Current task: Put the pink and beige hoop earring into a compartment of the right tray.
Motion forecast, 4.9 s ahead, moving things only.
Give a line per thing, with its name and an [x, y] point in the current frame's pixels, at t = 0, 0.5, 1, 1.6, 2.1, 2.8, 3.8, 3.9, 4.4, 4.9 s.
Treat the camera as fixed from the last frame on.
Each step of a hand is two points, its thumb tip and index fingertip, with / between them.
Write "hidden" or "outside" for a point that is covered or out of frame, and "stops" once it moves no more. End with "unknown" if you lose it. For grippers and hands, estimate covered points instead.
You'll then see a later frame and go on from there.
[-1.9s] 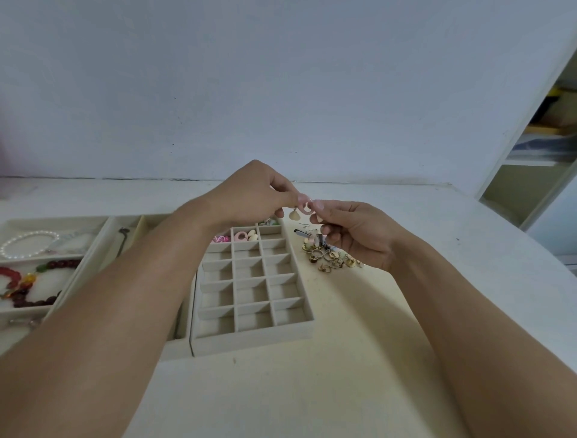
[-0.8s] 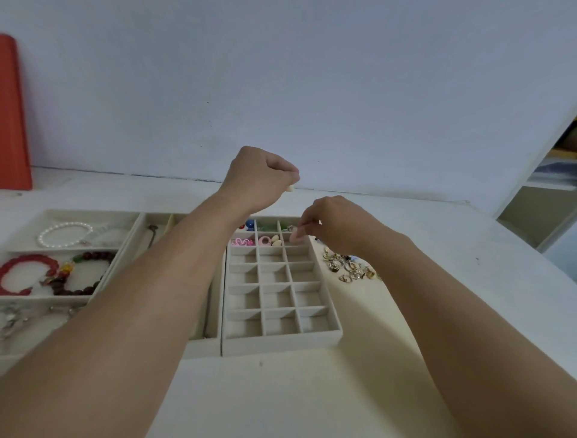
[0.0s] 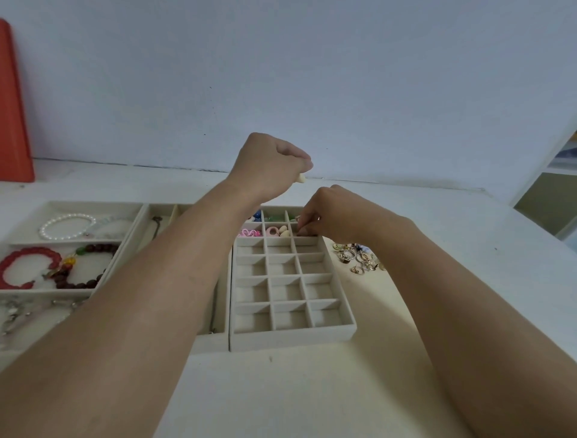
pink and beige hoop earring: [300, 179] [303, 182] [304, 183] [306, 185] [306, 182] [319, 189] [314, 200] [315, 198] [318, 201] [316, 207]
left hand: [308, 161]/[310, 162] [311, 164]/[314, 165] [312, 167]/[316, 167] [313, 169]/[317, 170] [300, 171]/[312, 170] [322, 190]/[315, 178] [316, 213]/[310, 208] [315, 208]/[309, 206] [324, 207]/[315, 211] [314, 210]/[316, 218]
right hand: [304, 229]/[297, 232] [310, 227]/[307, 227] [314, 222]/[309, 224] [310, 227]/[304, 226] [314, 211]/[312, 214] [316, 203]/[317, 192] [318, 196]/[320, 198] [318, 198]/[318, 191] [322, 188]/[317, 198] [320, 201]/[311, 195]

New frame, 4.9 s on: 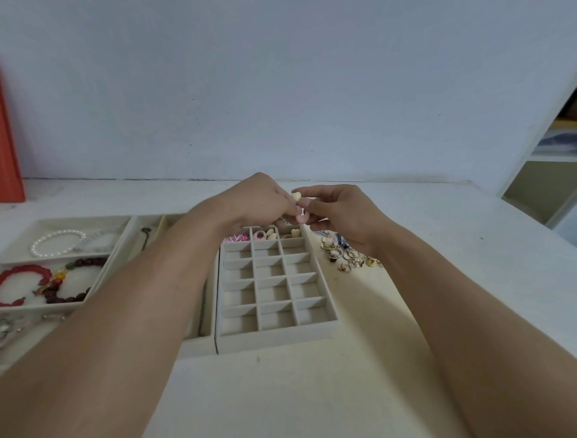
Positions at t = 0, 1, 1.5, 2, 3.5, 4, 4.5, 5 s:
pink and beige hoop earring: [300, 209] [293, 215] [292, 224] [292, 228] [287, 235] stops
left hand: [298, 212]/[300, 219] [290, 223]/[290, 212] [287, 228]/[293, 220] [289, 232]/[291, 225] [260, 212]/[272, 211] [263, 226]/[272, 227] [278, 215]/[282, 214] [328, 252]/[316, 226]
right hand: [303, 203]/[295, 198] [299, 211]/[299, 214] [296, 222]/[299, 220] [297, 226]/[298, 222] [292, 226]/[286, 230] [296, 222]/[296, 225] [336, 192]/[330, 192] [349, 234]/[344, 230]

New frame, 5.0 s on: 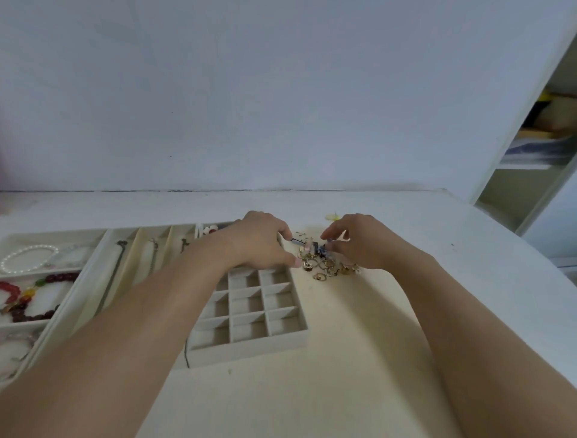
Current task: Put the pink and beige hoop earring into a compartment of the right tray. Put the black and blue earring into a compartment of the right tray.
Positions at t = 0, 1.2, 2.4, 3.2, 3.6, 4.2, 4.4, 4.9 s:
black and blue ribbon earring: [299, 242] [323, 252] [300, 209] [300, 205] [292, 201] [290, 207] [289, 207] [285, 206]
thin gold hook earring: hidden hidden hidden hidden [305, 225] [301, 217] [304, 239] [306, 238]
left hand: [303, 262]/[293, 236] [302, 251]/[295, 231] [305, 209]/[303, 214] [299, 199]/[295, 200] [291, 196]/[289, 196] [288, 201]/[283, 202] [287, 201]/[287, 204] [293, 210]/[284, 208]
right hand: [326, 243]/[322, 239] [332, 242]/[326, 240] [314, 215]/[310, 208] [291, 244]/[296, 237] [301, 229]/[301, 220] [307, 218]/[309, 224] [312, 240]/[314, 243] [322, 251]/[326, 252]

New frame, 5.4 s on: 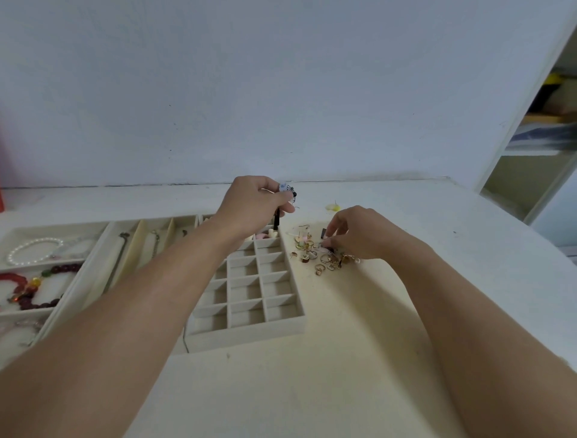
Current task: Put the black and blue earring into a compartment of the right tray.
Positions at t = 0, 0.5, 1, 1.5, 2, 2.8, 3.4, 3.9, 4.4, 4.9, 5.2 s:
black and blue ribbon earring: [285, 196] [288, 197] [284, 190] [257, 220] [193, 217] [171, 232] [175, 216] [176, 220] [179, 221] stops
black and blue ribbon earring: [326, 241] [326, 242] [313, 206] [285, 205] [207, 204] [193, 221] [194, 246] [195, 241] [197, 245] [202, 250] [202, 252]
left hand: [287, 191]/[286, 198] [290, 194]/[289, 199] [286, 187]/[285, 188] [268, 201]/[283, 208] [218, 192]/[217, 205] [207, 206]/[204, 216] [192, 196]/[196, 195] [195, 198]/[198, 197] [198, 199]/[201, 200] stops
right hand: [323, 243]/[330, 240] [323, 241]/[336, 245] [316, 199]/[318, 202] [287, 203]/[287, 204] [217, 181]/[223, 192] [206, 202]/[208, 206] [206, 232]/[214, 235] [210, 226]/[213, 226] [211, 229]/[211, 228] [216, 247]/[218, 245] [214, 244]/[213, 241]

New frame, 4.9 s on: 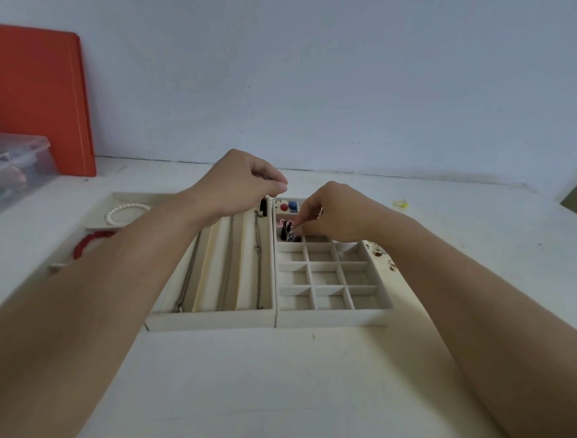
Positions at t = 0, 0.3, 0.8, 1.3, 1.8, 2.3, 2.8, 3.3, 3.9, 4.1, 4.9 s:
black and blue ribbon earring: [263, 204] [263, 204] [263, 204] [264, 204] [269, 185] [280, 182] [289, 188] [290, 214] [287, 232] [287, 233] [291, 235]
left hand: [284, 184]/[287, 184] [283, 184]/[286, 184] [285, 185]/[287, 184] [284, 184]/[288, 184] [273, 174]/[285, 169] [288, 181]/[280, 181] [287, 174]/[288, 185] [300, 199]/[294, 202] [288, 218]/[287, 221] [288, 223]/[286, 228] [286, 228]/[290, 226]
right hand: [293, 230]/[295, 228] [291, 226]/[290, 224] [289, 226]/[289, 219] [294, 227]/[294, 227] [301, 225]/[298, 228] [299, 211]/[298, 215] [299, 218]/[297, 209] [294, 212]/[301, 212] [297, 216]/[297, 222] [299, 219]/[299, 223] [298, 230]/[299, 231]

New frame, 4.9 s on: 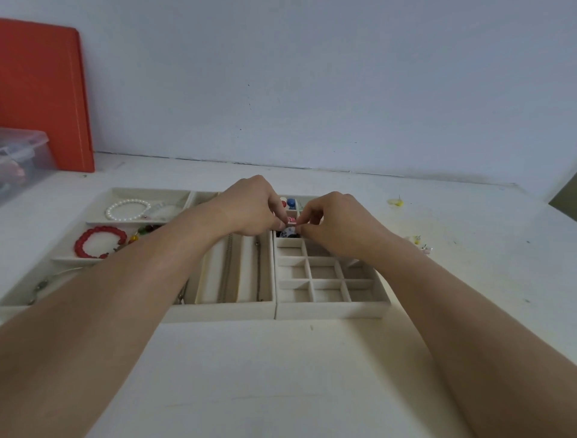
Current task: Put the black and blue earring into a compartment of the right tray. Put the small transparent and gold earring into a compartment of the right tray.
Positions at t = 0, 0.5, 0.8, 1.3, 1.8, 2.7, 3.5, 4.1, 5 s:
small transparent and gold earring: hidden hidden hidden hidden hidden hidden [406, 223] [407, 204] [370, 185]
left hand: [285, 224]/[289, 222] [277, 207]/[281, 207] [279, 208]/[281, 207] [280, 206]/[280, 204] [278, 207]/[280, 205] [374, 226]/[371, 217] [403, 223]/[397, 227] [404, 211]/[397, 212] [372, 182]/[371, 186]
right hand: [297, 226]/[298, 227] [296, 225]/[288, 224] [301, 223]/[290, 227] [304, 223]/[289, 229] [298, 222]/[288, 229] [401, 231]/[399, 233] [416, 227]/[410, 228] [413, 246]/[415, 250] [375, 220]/[368, 223]

